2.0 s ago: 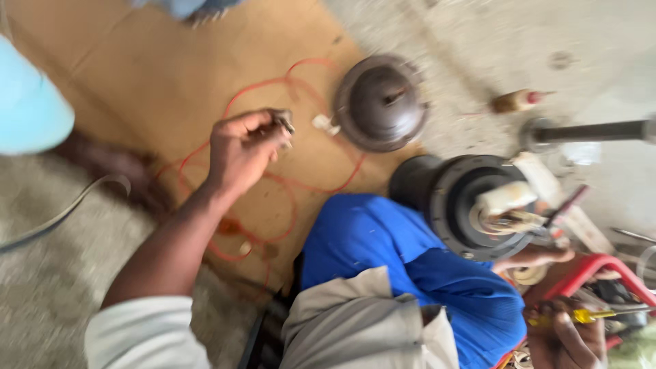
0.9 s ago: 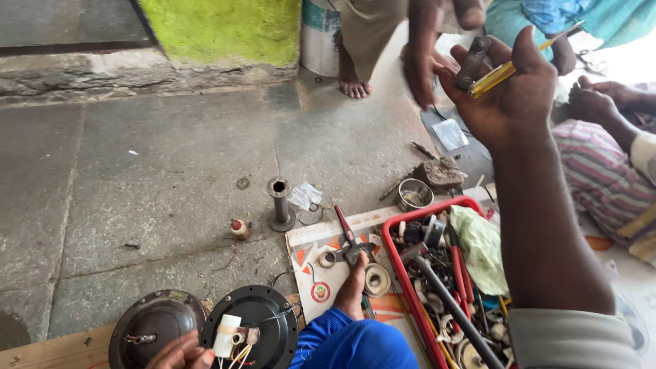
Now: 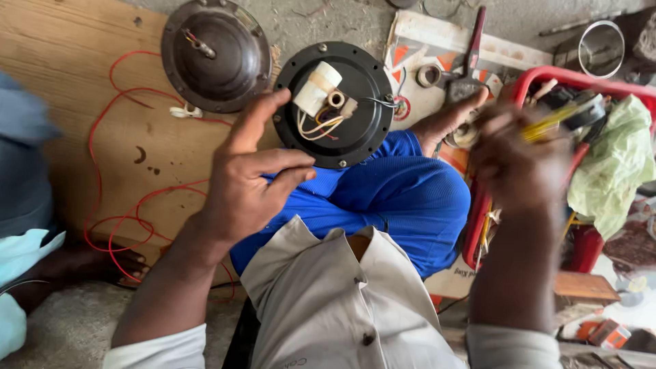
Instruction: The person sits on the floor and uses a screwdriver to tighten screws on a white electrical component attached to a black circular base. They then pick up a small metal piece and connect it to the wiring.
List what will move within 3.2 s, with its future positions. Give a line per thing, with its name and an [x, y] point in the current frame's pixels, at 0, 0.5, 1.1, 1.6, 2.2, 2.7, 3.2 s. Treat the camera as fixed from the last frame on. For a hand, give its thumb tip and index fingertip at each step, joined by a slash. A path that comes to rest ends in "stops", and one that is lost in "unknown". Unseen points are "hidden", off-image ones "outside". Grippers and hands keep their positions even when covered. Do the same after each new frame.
yellow screwdriver: [548, 121] [434, 149] [403, 115] [397, 128] [391, 142] stops
black fan motor with white capacitor: [333, 105] [338, 112] [344, 133] [366, 134] stops
left hand: [314, 172]/[311, 156] [315, 146]/[316, 135] [328, 161]/[330, 151] [334, 157]/[330, 149] [329, 150]/[329, 143] stops
right hand: [500, 132]/[494, 120] [383, 154]/[381, 143] [363, 119]/[370, 124] [372, 115]/[377, 114] [366, 113]/[373, 115] [371, 114]/[378, 115] [373, 113]/[373, 114]

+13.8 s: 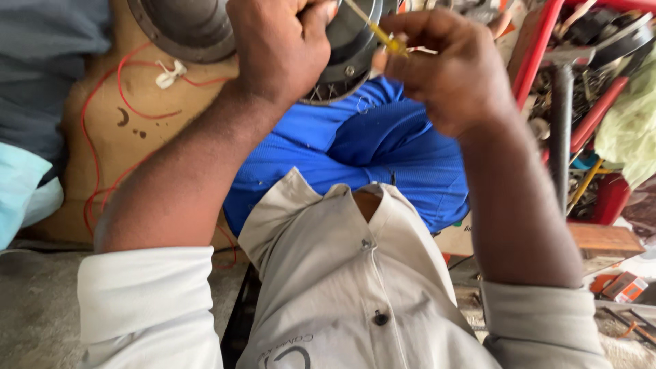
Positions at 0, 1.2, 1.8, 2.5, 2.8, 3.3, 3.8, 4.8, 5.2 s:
yellow screwdriver: [385, 38] [389, 49] [392, 44] [359, 39] [358, 53] [363, 41] [363, 55] [365, 48] [372, 43]
black fan motor with white capacitor: [338, 51] [346, 46] [347, 44] [335, 13] [332, 22] [333, 15] [335, 22] [332, 18] [331, 15]
left hand: [327, 1]/[325, 11] [324, 9]/[329, 3] [323, 10]/[324, 5] [321, 6]/outside [320, 17]/[321, 9] [322, 13]/[326, 9] [324, 21]/[330, 7] stops
right hand: [385, 58]/[388, 36] [389, 63]/[394, 40] [388, 59]/[401, 34] [374, 45]/[367, 77] [361, 68]/[356, 49] [372, 58]/[378, 46] [363, 74]/[365, 51] [378, 65]/[370, 46] [379, 58]/[389, 39]

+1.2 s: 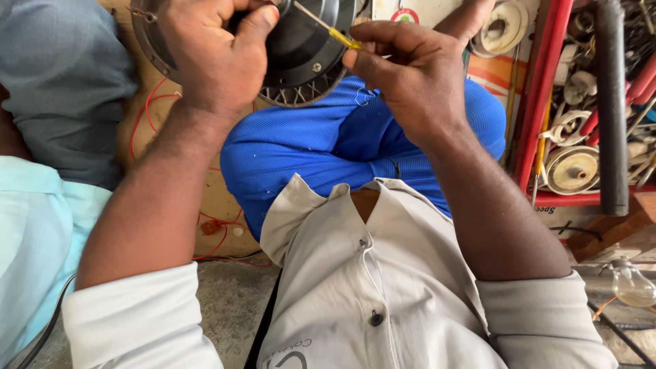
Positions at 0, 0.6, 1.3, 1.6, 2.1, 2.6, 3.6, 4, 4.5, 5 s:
yellow screwdriver: [343, 39] [343, 33] [317, 33] [318, 49] [318, 36] [324, 50] [328, 41] [323, 37] [341, 42] [321, 45]
black fan motor with white capacitor: [297, 46] [299, 44] [280, 15] [278, 25] [278, 17] [280, 25] [277, 22] [276, 18] [275, 31] [285, 27]
left hand: [266, 14]/[265, 8] [266, 16]/[263, 11] [266, 12]/[264, 5] [266, 23]/[262, 15] [269, 18]/[268, 14] [270, 26]/[268, 12] [272, 26]/[270, 11] [275, 29]/[270, 20] [273, 40]/[269, 48] [266, 44]/[230, 0]
right hand: [345, 54]/[349, 27] [344, 50]/[350, 20] [332, 36]/[338, 70] [321, 65]/[318, 44] [330, 52]/[337, 36] [327, 70]/[327, 44] [343, 56]/[337, 36] [334, 51]/[340, 29] [356, 50]/[354, 45] [333, 57]/[334, 40]

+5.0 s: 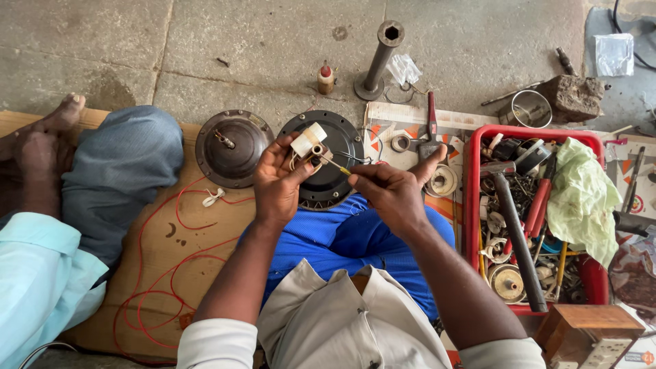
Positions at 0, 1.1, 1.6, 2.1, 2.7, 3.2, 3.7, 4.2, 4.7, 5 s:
yellow screwdriver: [344, 171] [286, 172] [292, 172] [297, 172] [327, 168] [340, 183] [319, 197] [316, 195] [317, 172] [317, 172]
black fan motor with white capacitor: [321, 159] [291, 146] [309, 140] [311, 148] [336, 153] [344, 157] [325, 152] [323, 156] [337, 163] [337, 163]
wooden switch box with bulb: [589, 336] [589, 336] [572, 331] [608, 332] [556, 255] [573, 256] stops
black wire leads: [351, 157] [351, 157] [351, 157] [351, 157] [351, 157] [351, 157] [396, 181] [494, 177] [511, 280] [470, 273]
left hand: [307, 166]/[291, 140] [269, 181]/[275, 167] [292, 167]/[298, 152] [288, 173]/[295, 163] [312, 181]/[324, 168] [331, 175]/[341, 180] [323, 153]/[321, 160] [316, 153]/[313, 157] [322, 193]/[305, 175] [463, 215]/[471, 196]
right hand: [353, 178]/[351, 170] [513, 265]/[509, 258] [572, 343]/[540, 318] [605, 344]/[589, 331] [563, 283]/[543, 278] [395, 182]/[369, 203] [402, 161]/[410, 155] [631, 177]/[620, 164] [564, 226]/[548, 211] [474, 221]/[469, 212]

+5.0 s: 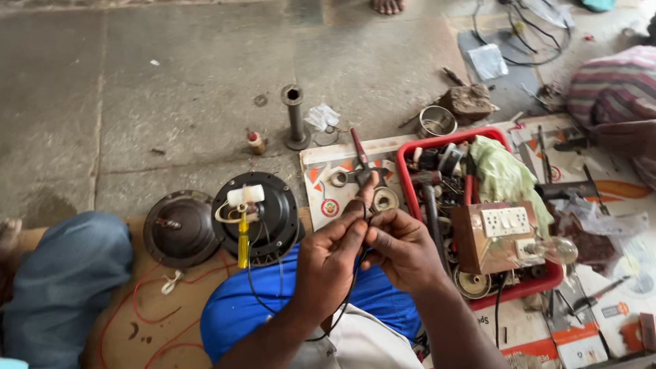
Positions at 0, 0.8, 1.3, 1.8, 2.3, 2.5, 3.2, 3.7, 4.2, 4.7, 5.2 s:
black wire leads: [348, 282] [319, 237] [312, 199] [308, 210] [323, 227] [316, 247] [325, 224] [295, 246] [309, 236] [305, 234] [320, 233]
left hand: [358, 231]/[364, 212] [348, 241]/[349, 227] [329, 225]/[336, 230] [332, 229]/[333, 235] [340, 240]/[345, 246] [338, 243]/[339, 242] [347, 239]/[344, 249] [341, 232]/[341, 232] [343, 234]/[344, 235] [346, 236]/[350, 239] [352, 247]/[353, 246]
right hand: [377, 232]/[372, 226] [360, 239]/[359, 229] [362, 234]/[357, 218] [343, 240]/[346, 220] [354, 231]/[354, 241] [357, 234]/[361, 251] [361, 243]/[360, 234] [407, 193]/[406, 216] [358, 237]/[357, 224] [370, 232]/[364, 219] [383, 233]/[369, 232]

